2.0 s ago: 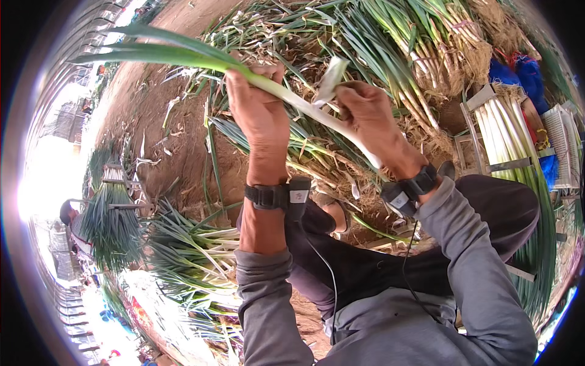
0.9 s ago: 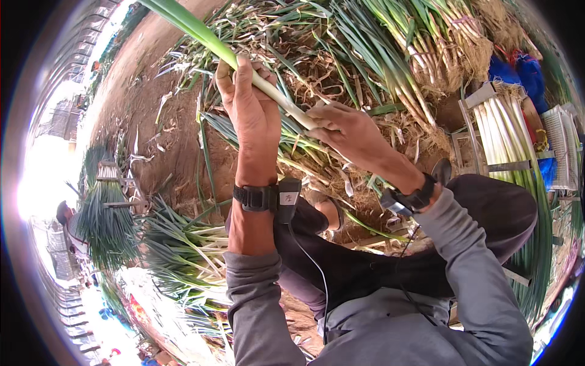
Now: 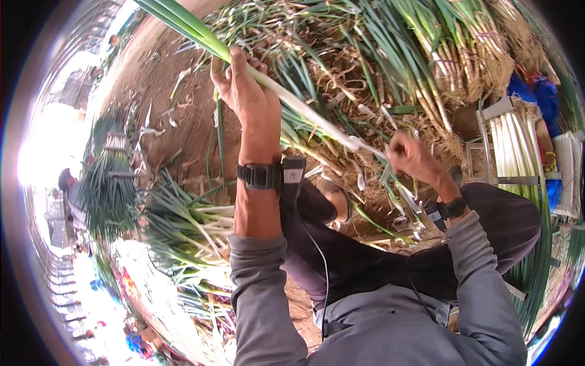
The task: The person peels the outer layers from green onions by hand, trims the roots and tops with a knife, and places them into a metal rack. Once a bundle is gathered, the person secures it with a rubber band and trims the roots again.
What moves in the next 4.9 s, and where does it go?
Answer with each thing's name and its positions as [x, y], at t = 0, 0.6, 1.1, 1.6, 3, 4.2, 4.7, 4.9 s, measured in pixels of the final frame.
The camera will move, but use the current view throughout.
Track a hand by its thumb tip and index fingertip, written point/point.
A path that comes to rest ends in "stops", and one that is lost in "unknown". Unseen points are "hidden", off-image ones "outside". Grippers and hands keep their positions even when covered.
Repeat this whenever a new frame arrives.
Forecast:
slender green onion: [247, 70] [147, 175] [182, 256] hidden hidden hidden hidden hidden
thick green onion with broad leaves: hidden hidden [299, 123] [312, 125] [331, 65] [283, 84] [306, 71] [307, 78]
left hand: [237, 49]/[222, 52] [135, 170]/[138, 164] [151, 245]/[144, 242] [207, 189]/[210, 188] [309, 38]/[322, 37] [279, 61]/[271, 54] [293, 61]/[298, 56] [297, 62]/[304, 57]
right hand: [388, 155]/[392, 156] [291, 142]/[286, 134] [363, 162]/[364, 159] [348, 160]/[354, 153] [344, 83]/[339, 67] [350, 124]/[353, 106] [318, 95]/[317, 90] [317, 94]/[317, 90]

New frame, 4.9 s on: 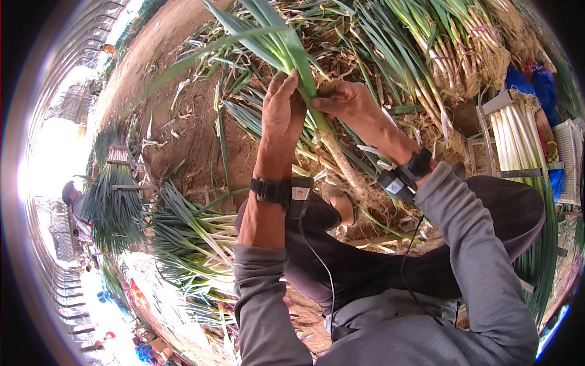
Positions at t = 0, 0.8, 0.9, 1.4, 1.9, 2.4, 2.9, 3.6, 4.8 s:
thick green onion with broad leaves: [302, 87] [270, 84] [269, 82] [276, 99] [253, 85] [288, 79] [260, 90] [242, 87] [317, 86]
left hand: [290, 72]/[298, 66] [253, 61]/[254, 57] [252, 59]/[253, 54] [238, 72]/[251, 72] [230, 64]/[228, 60] [261, 52]/[269, 48] [226, 69]/[236, 64] [220, 78]/[216, 71] [283, 71]/[289, 66]
right hand: [313, 104]/[313, 99] [357, 127]/[351, 128] [366, 146]/[362, 146] [402, 190]/[404, 189] [433, 171]/[435, 173] [322, 107]/[318, 92] [430, 104]/[426, 91] [349, 160]/[346, 154] [356, 107]/[348, 91]

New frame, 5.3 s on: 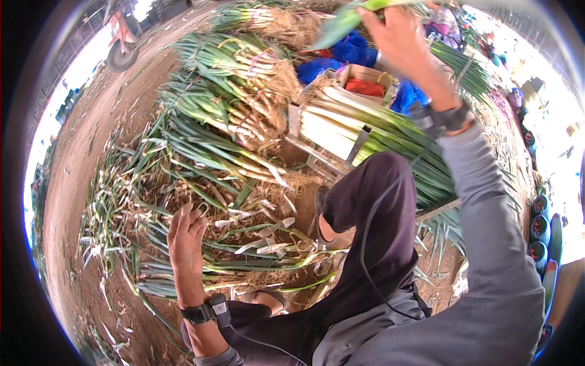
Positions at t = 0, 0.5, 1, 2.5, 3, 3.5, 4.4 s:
thick green onion with broad leaves: [384, 5] [398, 131] [387, 132] hidden hidden hidden hidden
long green onion with spreading leaves: hidden hidden hidden [147, 278] [151, 266] [153, 265] [135, 276]
left hand: [182, 215]/[187, 206] [201, 204]/[204, 199] [231, 190]/[233, 190] [135, 291]/[137, 282] [146, 257]/[148, 248] [123, 263]/[127, 249] [166, 231]/[166, 217]
right hand: [359, 28]/[361, 19] [378, 130]/[379, 123] [371, 122]/[370, 119] [254, 271]/[252, 262] [215, 238]/[223, 242] [229, 277]/[235, 274] [180, 231]/[176, 225]

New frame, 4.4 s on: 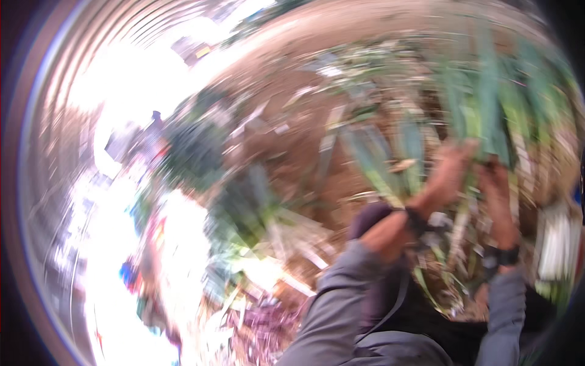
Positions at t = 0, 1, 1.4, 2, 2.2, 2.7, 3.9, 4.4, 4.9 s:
long green onion with spreading leaves: [475, 156] [393, 125] [431, 131] [435, 137] [419, 122] [406, 132] [416, 137] [384, 132] [372, 129]
left hand: [463, 152]/[466, 144] [405, 118]/[409, 118] [442, 126]/[444, 121] [439, 129]/[443, 125] [419, 121]/[421, 119] [399, 117]/[402, 112] [417, 115]/[419, 111] [388, 113]/[380, 100] [376, 111]/[373, 100]
right hand: [478, 169]/[473, 160] [448, 229]/[453, 219] [449, 174]/[450, 160] [453, 169]/[451, 165] [459, 184]/[458, 177] [447, 250]/[450, 246] [445, 199]/[444, 202] [433, 258]/[435, 252] [437, 239]/[440, 226]

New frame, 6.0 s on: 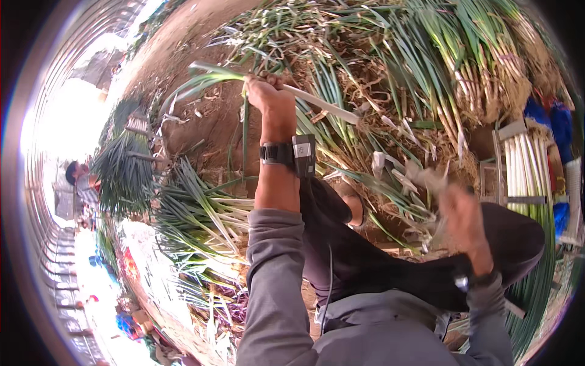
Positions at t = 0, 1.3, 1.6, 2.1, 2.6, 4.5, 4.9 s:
long green onion with spreading leaves: [270, 84] [216, 219] hidden hidden hidden hidden hidden
small thin green onion: hidden hidden [357, 149] [367, 118] [347, 90] [336, 81] [331, 83]
left hand: [257, 73]/[262, 77] [226, 231]/[224, 232] [239, 213]/[243, 214] [241, 111]/[247, 109] [344, 80]/[352, 84] [331, 60]/[339, 58] [317, 61]/[333, 56]
right hand: [440, 194]/[440, 195] [367, 165]/[370, 165] [365, 177]/[371, 176] [374, 137]/[374, 145] [368, 156]/[372, 143] [358, 116]/[354, 113] [360, 117]/[361, 117]

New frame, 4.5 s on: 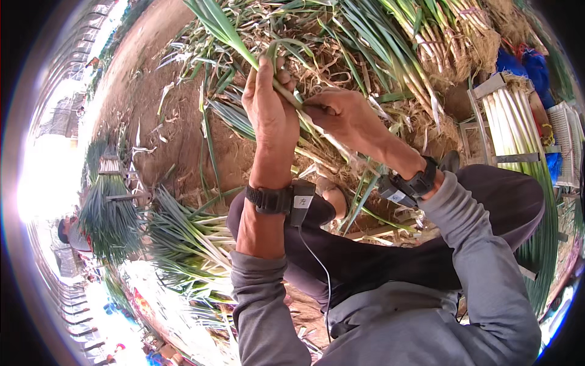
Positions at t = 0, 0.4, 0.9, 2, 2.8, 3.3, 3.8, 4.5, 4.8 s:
small thin green onion: [274, 82] [270, 85] [281, 79] [219, 91] [249, 80] [217, 96] [221, 105] [208, 111] [185, 117]
left hand: [262, 60]/[272, 53] [247, 66]/[267, 53] [258, 58]/[272, 49] [189, 85]/[204, 65] [214, 68]/[234, 48] [177, 87]/[192, 64] [184, 98]/[195, 79] [174, 100]/[185, 81] [148, 118]/[154, 95]
right hand: [310, 115]/[305, 112] [313, 114]/[315, 113] [302, 105]/[305, 105] [361, 152]/[363, 146] [291, 123]/[297, 118] [340, 145]/[337, 136] [314, 146]/[315, 143] [325, 168]/[317, 153] [372, 173]/[368, 166]

